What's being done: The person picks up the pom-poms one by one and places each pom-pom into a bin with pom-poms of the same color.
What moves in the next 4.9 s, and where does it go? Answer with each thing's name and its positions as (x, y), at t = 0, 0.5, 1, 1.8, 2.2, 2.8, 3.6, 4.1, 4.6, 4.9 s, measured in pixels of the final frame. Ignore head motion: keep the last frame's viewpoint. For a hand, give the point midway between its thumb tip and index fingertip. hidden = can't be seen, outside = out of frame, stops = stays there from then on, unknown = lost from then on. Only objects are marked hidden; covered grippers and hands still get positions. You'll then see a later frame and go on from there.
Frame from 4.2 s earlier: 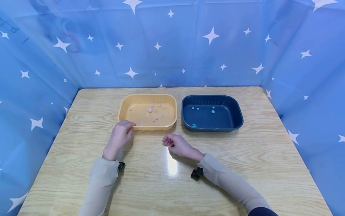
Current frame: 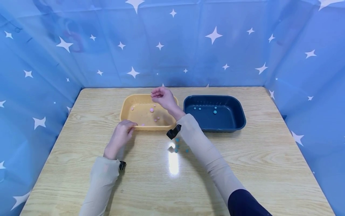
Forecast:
left hand: (139, 127) (139, 127) (139, 127) (144, 126) (152, 128) (164, 131) (178, 137) (186, 141) stops
right hand: (156, 96) (157, 95) (163, 97) (176, 107) (185, 111) (197, 115) (218, 118) (229, 121) (230, 127) (232, 128)

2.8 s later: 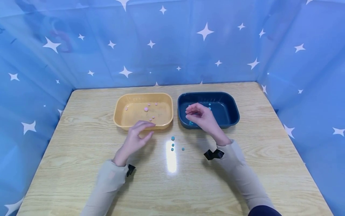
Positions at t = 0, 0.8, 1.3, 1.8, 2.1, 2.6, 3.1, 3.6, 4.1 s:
left hand: (158, 130) (173, 136) (180, 139) stops
right hand: (191, 113) (211, 115) (222, 118) (223, 124) (226, 125) stops

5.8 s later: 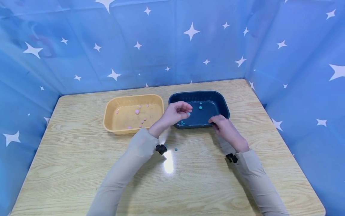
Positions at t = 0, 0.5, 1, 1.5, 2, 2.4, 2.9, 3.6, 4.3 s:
large teal pom-pom: (188, 115) (194, 104) (198, 97) (200, 98) (212, 104) stops
left hand: (195, 112) (200, 101) (203, 94) (205, 95) (203, 96) (199, 97) (192, 101) (182, 112) (176, 123)

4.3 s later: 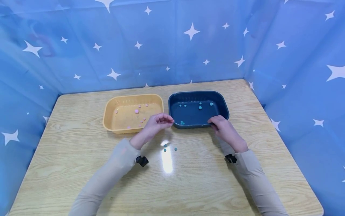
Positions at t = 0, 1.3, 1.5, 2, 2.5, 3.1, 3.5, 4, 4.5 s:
small teal pom-pom: (165, 146) (165, 146) (165, 146) (165, 146) (165, 145) (165, 144) (168, 142) (171, 137) (175, 131)
left hand: (176, 123) (174, 141) (174, 143) (171, 144) (171, 145) (172, 144) (174, 143) (177, 138) (181, 131)

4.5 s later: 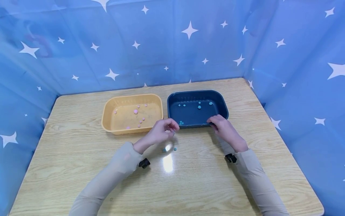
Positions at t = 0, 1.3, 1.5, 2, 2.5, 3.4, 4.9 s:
small teal pom-pom: (174, 131) (186, 112) (189, 109) (193, 102) (196, 99) (199, 122) hidden
left hand: (180, 131) (192, 111) (195, 106) (199, 100) (202, 97) (204, 95) (186, 116)

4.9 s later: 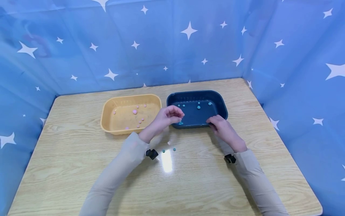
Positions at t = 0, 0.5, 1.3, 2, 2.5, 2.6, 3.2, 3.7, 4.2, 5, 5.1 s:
small teal pom-pom: (163, 151) (163, 151) (163, 151) (163, 151) (163, 151) (163, 151) (164, 150) (164, 149) (165, 147) (170, 137) (172, 135)
left hand: (186, 116) (180, 126) (175, 139) (171, 145) (171, 147) (171, 148) (170, 149) (169, 148) (171, 147) (177, 137) (178, 135)

